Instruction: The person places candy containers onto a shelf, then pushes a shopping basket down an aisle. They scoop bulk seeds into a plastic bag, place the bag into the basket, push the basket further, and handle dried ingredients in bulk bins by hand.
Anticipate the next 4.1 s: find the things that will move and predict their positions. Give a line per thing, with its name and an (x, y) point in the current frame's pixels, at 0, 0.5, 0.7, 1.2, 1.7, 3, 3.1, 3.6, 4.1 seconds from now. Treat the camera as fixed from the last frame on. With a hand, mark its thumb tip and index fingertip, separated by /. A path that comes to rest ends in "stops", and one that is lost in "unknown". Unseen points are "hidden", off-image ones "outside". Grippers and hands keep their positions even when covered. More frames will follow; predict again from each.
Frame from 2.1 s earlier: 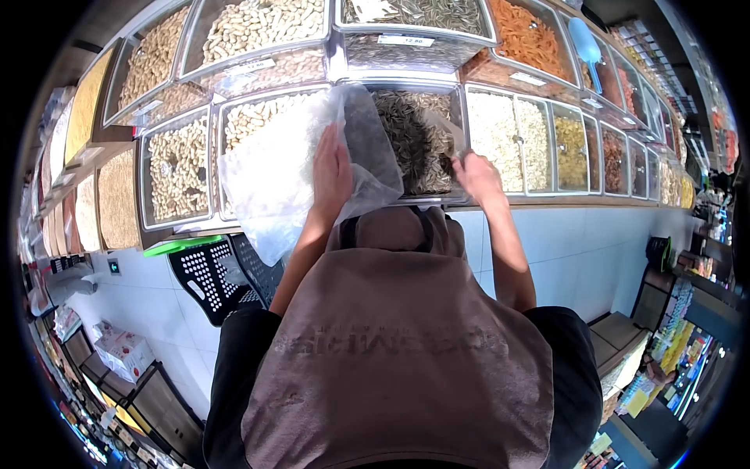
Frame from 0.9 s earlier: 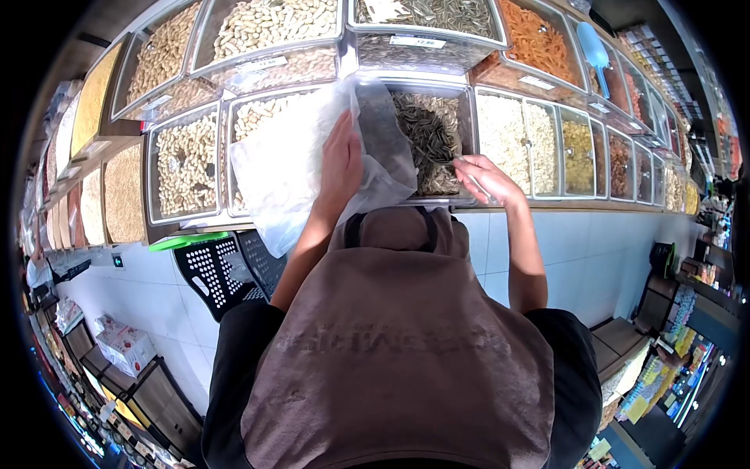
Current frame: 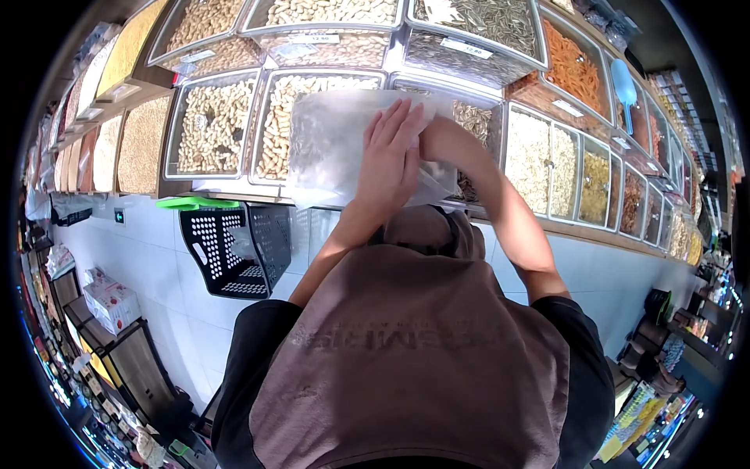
clear plastic bag for sunflower seeds: (352, 147) (358, 147) (356, 147) (361, 141) (367, 139) (352, 145) (351, 145) (352, 144) (361, 141)
translucent plastic scoop: (483, 152) (488, 151) (468, 145) (461, 144) (496, 158) (487, 159) (474, 162) (454, 143) (480, 151)
left hand: (412, 139)/(421, 109) (401, 144)/(405, 125) (398, 143)/(402, 124) (390, 129)/(396, 119) (404, 117)/(412, 96) (396, 145)/(400, 127) (394, 146)/(399, 128) (392, 141)/(395, 124) (387, 114)/(393, 100)
right hand: (393, 131)/(400, 133) (502, 170)/(506, 183) (465, 152)/(470, 173) (471, 155)/(472, 175) (510, 173)/(512, 199) (497, 174)/(503, 190) (480, 174)/(490, 192) (459, 146)/(458, 168) (492, 161)/(491, 188)

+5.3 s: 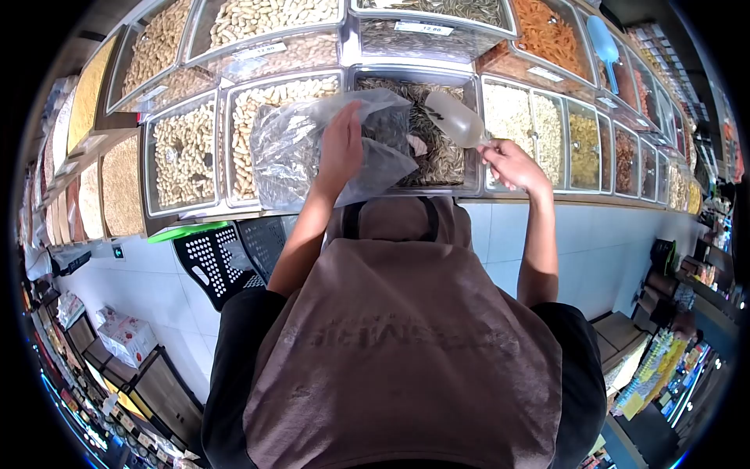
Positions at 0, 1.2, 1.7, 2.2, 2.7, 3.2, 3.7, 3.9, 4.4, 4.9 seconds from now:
translucent plastic scoop: (459, 122) (438, 119) stops
left hand: (355, 119)/(359, 104) (348, 220)/(345, 218) (371, 187)/(360, 187) (364, 188)/(358, 192) (360, 191)/(358, 194) (406, 218)/(396, 214) (420, 201)/(413, 193) (395, 145)/(366, 127) (361, 144)/(353, 137) (313, 144)/(310, 147)
right hand: (479, 147)/(487, 165) (448, 180)/(458, 164) (493, 258)/(502, 252) (481, 257)/(489, 251) (464, 243)/(471, 238) (412, 229)/(403, 221) (429, 210)/(427, 205) (434, 154)/(437, 151) (406, 119)/(409, 114) (391, 108)/(387, 112)

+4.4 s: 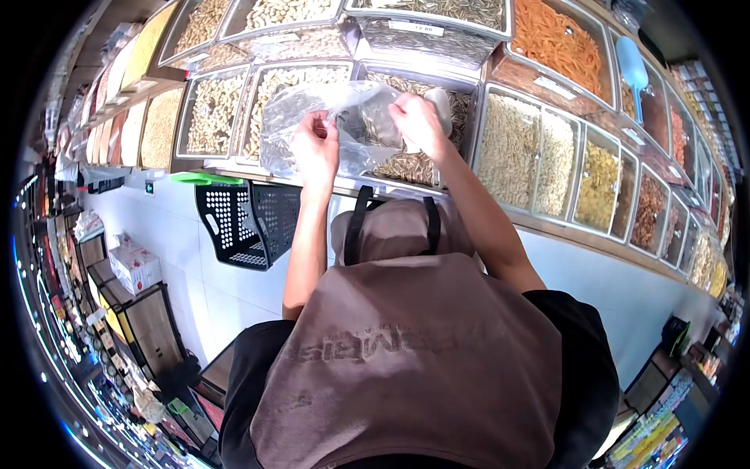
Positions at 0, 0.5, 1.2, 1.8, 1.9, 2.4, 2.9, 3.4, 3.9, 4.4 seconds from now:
clear plastic bag for sunflower seeds: (334, 127) (319, 123) (282, 113) (283, 117) (286, 119) (300, 123) (306, 118) stops
translucent plastic scoop: (439, 113) (439, 113) (439, 113) (439, 113) (439, 113) (437, 117) (432, 122) (422, 122) (433, 125) (352, 99)
left hand: (331, 124)/(326, 117) (278, 115)/(277, 117) (181, 113)/(177, 125) (195, 102)/(192, 114) (200, 101)/(196, 114) (213, 97)/(210, 112) (234, 75)/(231, 89) (231, 79)/(228, 76) (236, 82)/(241, 75) (238, 84)/(241, 77)
right hand: (387, 110)/(396, 107) (372, 98)/(372, 102) (292, 70)/(311, 69) (263, 201)/(261, 190) (259, 184)/(258, 170) (430, 147)/(445, 145) (436, 139)/(444, 145) (420, 134)/(432, 142) (442, 142)/(453, 143) (383, 97)/(414, 98)

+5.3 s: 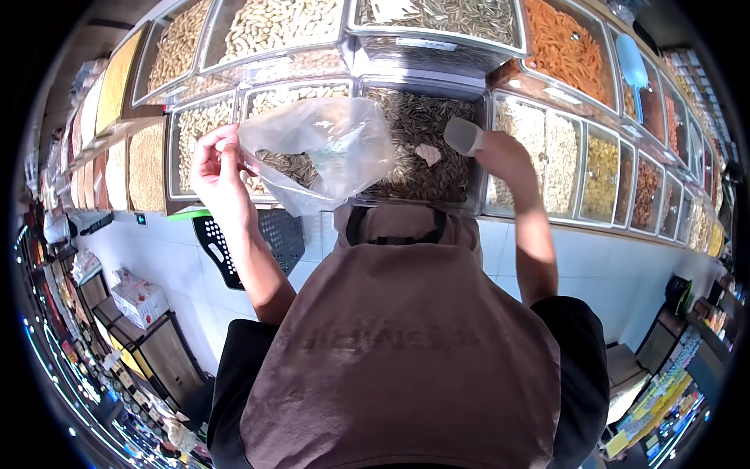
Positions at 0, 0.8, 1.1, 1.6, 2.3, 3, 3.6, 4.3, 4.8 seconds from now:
clear plastic bag for sunflower seeds: (314, 152) (320, 155) (323, 156) (303, 171) (307, 169) (296, 158) (293, 150) (259, 145) (285, 178)
translucent plastic scoop: (465, 138) (434, 150) (447, 156) (363, 155) (339, 138) (440, 126) (448, 135) (430, 126) (433, 130)
left hand: (231, 135)/(234, 126) (252, 142)/(243, 131) (254, 137)/(250, 139) (246, 148)/(244, 152) (232, 147)/(231, 150) (203, 152)/(204, 153) (198, 149)/(203, 149) (162, 162)/(165, 159) (197, 241)/(199, 246)
right hand: (474, 145)/(483, 144) (445, 166)/(454, 180) (468, 173)/(473, 182) (419, 167)/(438, 161) (385, 158)/(405, 155) (445, 154)/(455, 159) (438, 171)/(452, 162) (407, 157)/(429, 148) (290, 214)/(285, 177)

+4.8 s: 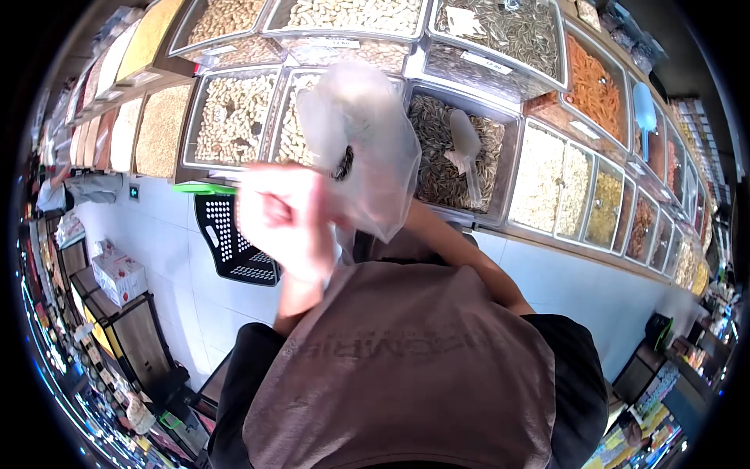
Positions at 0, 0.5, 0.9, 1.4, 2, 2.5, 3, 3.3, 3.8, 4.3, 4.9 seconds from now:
clear plastic bag for sunflower seeds: (357, 150) (398, 191) (361, 208) (307, 272) (265, 258) (256, 260) (278, 247) (279, 243) (272, 236) stops
left hand: (305, 170)/(302, 178) (478, 341)/(439, 325) (353, 311)/(312, 282) (304, 343)/(304, 336) (254, 317)/(257, 312) (236, 285)/(236, 278) (263, 271)/(265, 267) (258, 259)/(258, 255) (262, 252)/(266, 252) (230, 237)/(234, 235) (278, 307)/(277, 308)
right hand: (342, 192)/(342, 154) (392, 218)/(381, 199) (366, 273)/(350, 254) (297, 331)/(281, 320) (249, 297)/(247, 293) (233, 264)/(232, 263) (257, 259)/(258, 259) (260, 261)/(257, 258) (276, 266)/(280, 263) (253, 248)/(255, 243) (332, 267)/(340, 267)

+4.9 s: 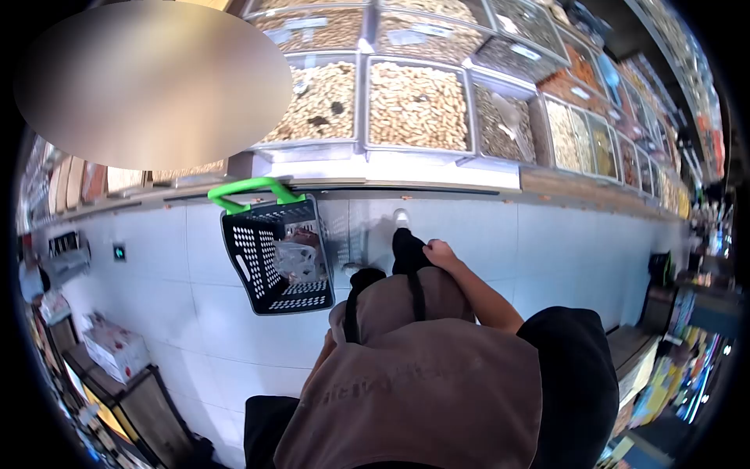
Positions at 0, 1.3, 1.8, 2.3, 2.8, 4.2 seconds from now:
black shopping basket with green handle: (279, 254) (288, 252) (281, 251) (297, 266) (337, 290) (329, 295)
left hand: (344, 327)/(342, 330) (251, 181)/(257, 181) (234, 182)/(248, 178) (304, 205)/(311, 210) (400, 279)/(396, 282) (401, 335)/(396, 332)
right hand: (423, 247)/(426, 248) (472, 224)/(475, 229) (469, 243)/(472, 248) (466, 239)/(468, 241) (490, 256)/(492, 258) (408, 312)/(407, 307)

